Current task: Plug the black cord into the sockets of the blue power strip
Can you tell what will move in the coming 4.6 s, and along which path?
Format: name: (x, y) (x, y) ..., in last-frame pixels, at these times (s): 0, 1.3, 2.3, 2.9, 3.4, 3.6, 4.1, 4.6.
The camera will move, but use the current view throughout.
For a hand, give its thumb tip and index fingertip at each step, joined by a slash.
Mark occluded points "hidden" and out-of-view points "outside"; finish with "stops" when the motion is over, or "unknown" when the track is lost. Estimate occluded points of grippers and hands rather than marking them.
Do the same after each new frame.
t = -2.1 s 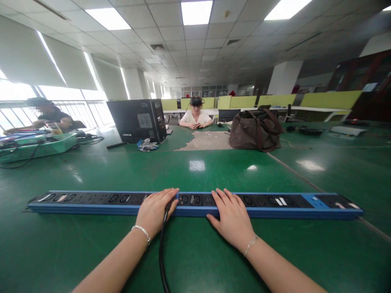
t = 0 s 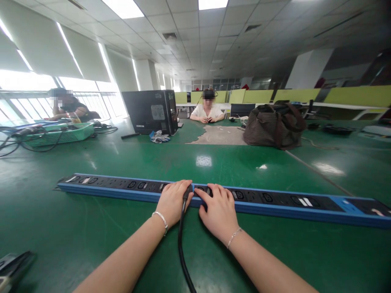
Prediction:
black power cord with plug: (181, 231) (145, 228) (132, 228) (135, 227) (135, 229) (140, 228) (141, 227) (140, 230)
left hand: (192, 194)/(192, 182) (156, 181)/(157, 175) (151, 186)/(153, 179) (155, 188)/(157, 182) (156, 189)/(157, 179) (157, 184)/(159, 175) (157, 186)/(158, 178) (157, 185)/(159, 178)

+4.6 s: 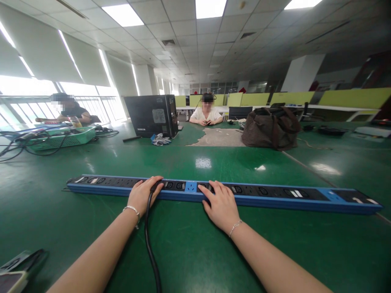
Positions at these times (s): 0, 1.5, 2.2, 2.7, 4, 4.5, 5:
black power cord with plug: (147, 228) (170, 228) (172, 227) (175, 229) stops
left hand: (162, 185)/(163, 179) (191, 185)/(192, 177) (191, 188)/(192, 180) (194, 190)/(195, 181) (183, 191)/(186, 182) stops
right hand: (205, 200)/(200, 187) (204, 200)/(199, 187) (205, 200)/(200, 185) (206, 200)/(203, 185) (188, 190)/(186, 187) (189, 190)/(185, 182) (187, 190)/(185, 182)

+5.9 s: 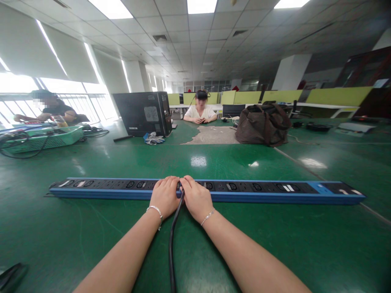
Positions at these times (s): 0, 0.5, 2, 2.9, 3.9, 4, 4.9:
black power cord with plug: (172, 230) (173, 231) (232, 242) (228, 248) (227, 243) stops
left hand: (180, 190)/(180, 181) (184, 193)/(180, 181) (189, 196)/(181, 179) (189, 197)/(181, 179) (192, 195)/(187, 181) stops
right hand: (183, 188)/(180, 180) (186, 182)/(182, 174) (222, 185)/(216, 177) (221, 188)/(216, 179) (220, 187)/(217, 179) stops

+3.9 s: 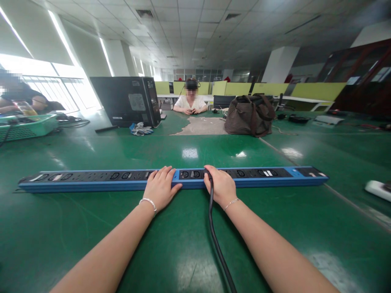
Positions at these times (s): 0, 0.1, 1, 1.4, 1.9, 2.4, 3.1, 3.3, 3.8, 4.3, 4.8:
black power cord with plug: (211, 224) (212, 225) (210, 226) (229, 220) (282, 224) (271, 226) (271, 231) (269, 231) (268, 229) (271, 229) (324, 229)
right hand: (207, 174)/(204, 167) (207, 174)/(205, 166) (206, 172)/(206, 167) (227, 155)/(226, 151) (261, 164)/(257, 161) (254, 171)/(251, 166) (252, 171)/(248, 167) (253, 173)/(249, 167) (253, 171)/(253, 164) (253, 170)/(253, 169) (302, 165)/(296, 164)

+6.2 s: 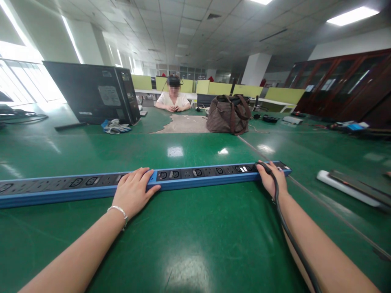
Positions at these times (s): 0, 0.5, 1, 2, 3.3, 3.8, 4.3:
black power cord with plug: (283, 220) (283, 223) (282, 223) (298, 220) (296, 219) (293, 217) hidden
right hand: (258, 167)/(257, 163) (258, 167)/(258, 162) (258, 167)/(257, 163) (277, 162)/(274, 160) (267, 166)/(265, 163) (267, 167)/(265, 161) unknown

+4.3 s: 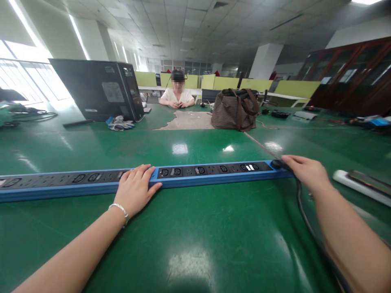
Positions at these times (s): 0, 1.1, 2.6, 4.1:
black power cord with plug: hidden (302, 219) (292, 225) (291, 228)

